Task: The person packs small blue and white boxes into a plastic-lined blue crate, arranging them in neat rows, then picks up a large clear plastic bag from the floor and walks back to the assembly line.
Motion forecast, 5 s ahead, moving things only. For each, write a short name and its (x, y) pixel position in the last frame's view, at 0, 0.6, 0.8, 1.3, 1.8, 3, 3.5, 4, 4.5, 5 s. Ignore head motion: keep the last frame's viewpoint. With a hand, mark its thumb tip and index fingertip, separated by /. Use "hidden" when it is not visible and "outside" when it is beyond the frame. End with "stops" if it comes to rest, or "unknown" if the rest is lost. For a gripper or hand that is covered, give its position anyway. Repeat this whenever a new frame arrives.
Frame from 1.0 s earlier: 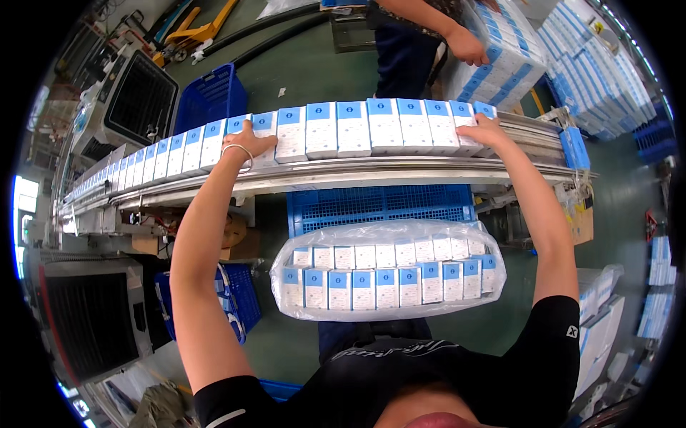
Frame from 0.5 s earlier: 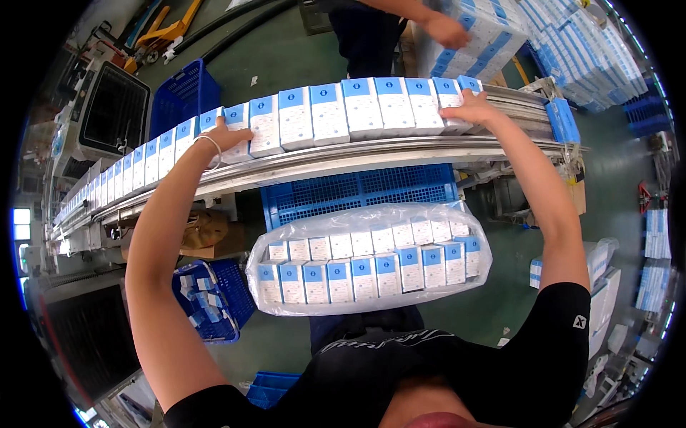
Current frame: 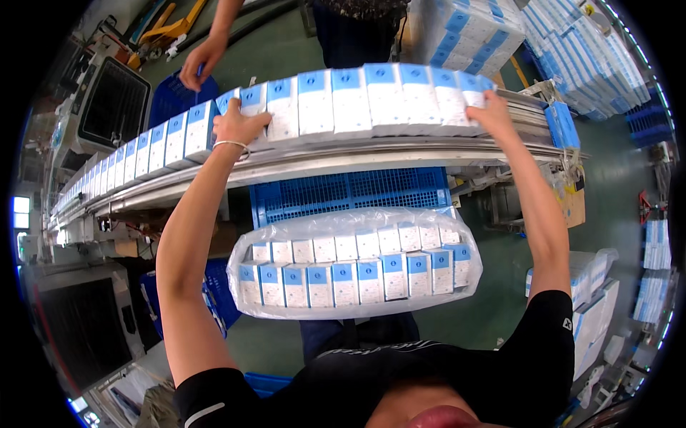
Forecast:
row of blue and white boxes: (349, 102) (350, 252) (358, 257) (351, 258) (360, 256) (349, 249) (351, 242) (348, 241) (348, 249) (348, 249)
row of blue and white boxes: hidden hidden hidden hidden hidden (280, 126) (280, 126) (280, 126) (321, 107) (358, 104)
clear plastic liner bag: (356, 264) (356, 264) (356, 264) (350, 273) (358, 272) (356, 258) (360, 254) (339, 271) (348, 275) (348, 275)
left hand: (267, 116)/(238, 100) (279, 264)/(256, 242) (249, 234)/(237, 227) (243, 231)/(243, 248) (253, 225)/(240, 228) (446, 244)/(438, 220) (254, 283)/(243, 281) (239, 305)/(232, 304) (213, 129)/(191, 122) (265, 129)/(236, 108)
right hand: (471, 111)/(485, 92) (435, 247)/(449, 221) (450, 238)/(462, 214) (448, 200)/(451, 227) (456, 204)/(448, 232) (484, 222)/(491, 215) (491, 279)/(500, 271) (269, 275)/(257, 247) (446, 107)/(462, 98) (456, 113)/(475, 95)

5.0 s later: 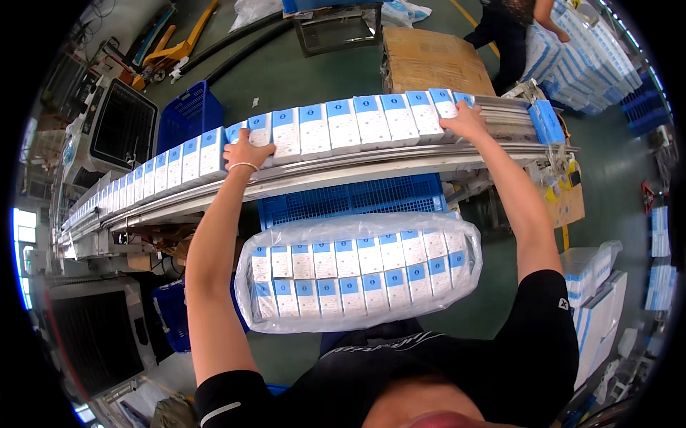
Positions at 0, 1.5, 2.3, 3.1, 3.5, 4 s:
row of blue and white boxes: (354, 123) (350, 288) (353, 295) (339, 312) (351, 305) (343, 310)
row of blue and white boxes: hidden (228, 181) (228, 181) (228, 181) (228, 181) (316, 136)
left hand: (273, 149)/(247, 131) (245, 290)/(225, 270) (279, 284)/(275, 273) (279, 290)/(275, 279) (271, 282)/(266, 269) (230, 154)/(210, 149)
right hand: (442, 124)/(460, 105) (472, 278)/(483, 255) (429, 269)/(427, 262) (361, 273)/(374, 259) (437, 263)/(448, 262) (431, 119)/(447, 103)

